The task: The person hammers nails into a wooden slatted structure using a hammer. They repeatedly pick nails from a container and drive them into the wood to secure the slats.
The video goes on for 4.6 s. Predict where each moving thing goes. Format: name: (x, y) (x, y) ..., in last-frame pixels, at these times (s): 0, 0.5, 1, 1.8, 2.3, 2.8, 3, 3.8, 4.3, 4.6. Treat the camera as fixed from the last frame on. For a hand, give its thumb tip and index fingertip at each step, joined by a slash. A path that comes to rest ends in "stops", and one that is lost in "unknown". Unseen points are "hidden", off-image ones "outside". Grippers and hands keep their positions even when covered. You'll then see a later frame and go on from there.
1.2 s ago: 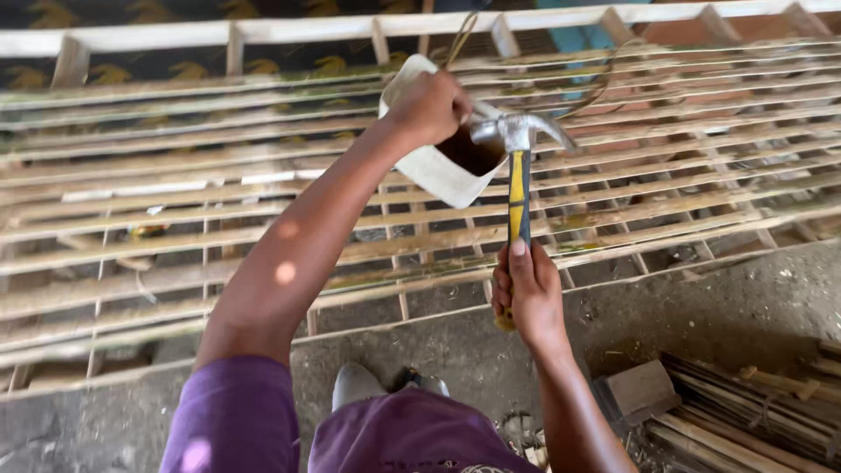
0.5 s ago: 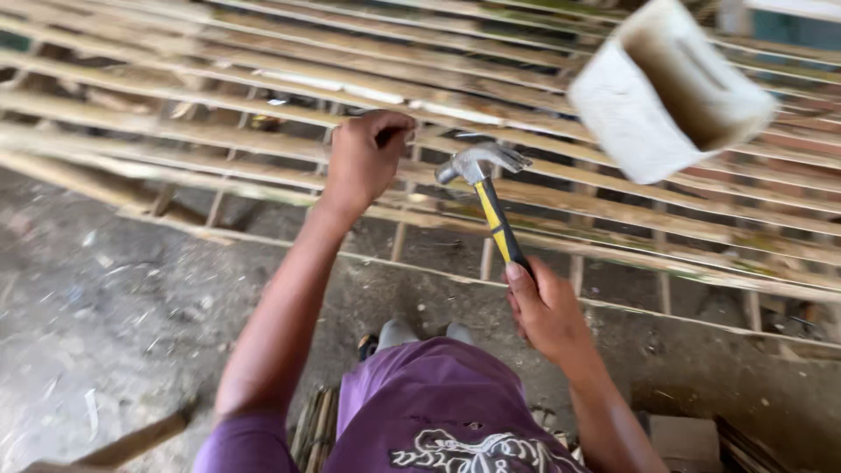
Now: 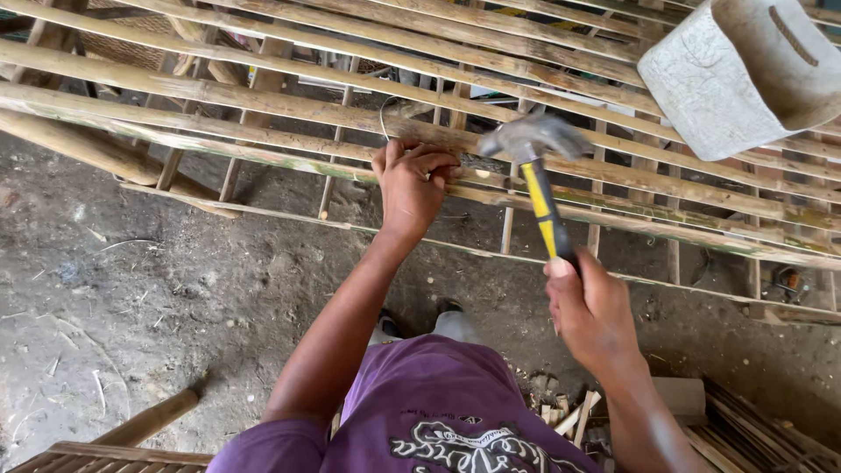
claw hammer with yellow and black handle: (543, 201) (512, 208) (510, 191) (502, 188) (774, 160) (801, 98) (818, 109) (462, 180) (466, 145) (426, 157)
left hand: (450, 173)/(450, 165) (433, 177)/(433, 168) (431, 164)/(433, 166) (421, 169)/(419, 164) (726, 50)/(735, 50) (669, 68)/(667, 62) (722, 47)/(706, 32) (367, 139)/(365, 132) (372, 148)/(373, 142) (365, 153)/(364, 142)
right hand: (554, 267)/(550, 281) (533, 265)/(540, 280) (517, 248)/(529, 264) (523, 236)/(527, 255) (741, 209)/(701, 226) (771, 153)/(727, 174) (789, 159)/(737, 183) (480, 226)/(500, 238) (478, 213)/(480, 226) (457, 206)/(472, 216)

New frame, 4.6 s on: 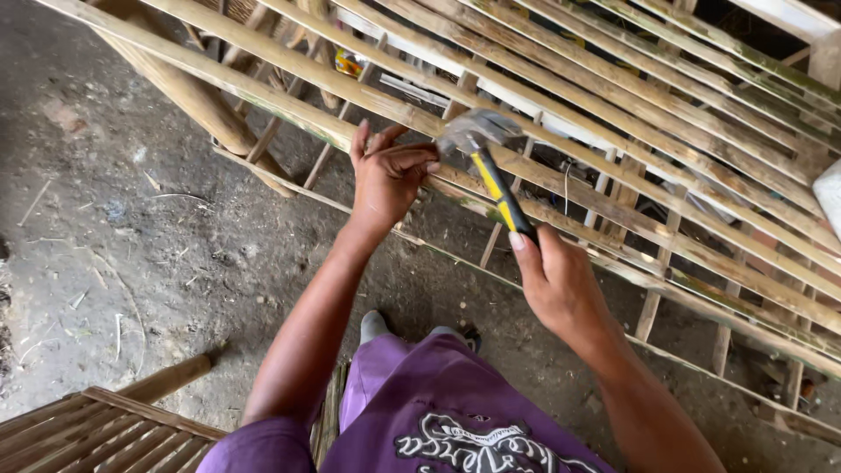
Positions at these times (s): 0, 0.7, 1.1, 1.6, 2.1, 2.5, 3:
claw hammer with yellow and black handle: (495, 184) (555, 199) (571, 191) (561, 196) (733, 263) outside outside
left hand: (434, 164)/(436, 154) (412, 176)/(411, 160) (410, 179)/(407, 165) (400, 182)/(396, 167) (596, 210)/(591, 206) outside (790, 166)/(791, 158)
right hand: (515, 238)/(523, 249) (558, 272)/(555, 280) (565, 245)/(560, 255) (551, 239)/(537, 251) (725, 322)/(684, 334) outside/(806, 358) outside/(823, 331)

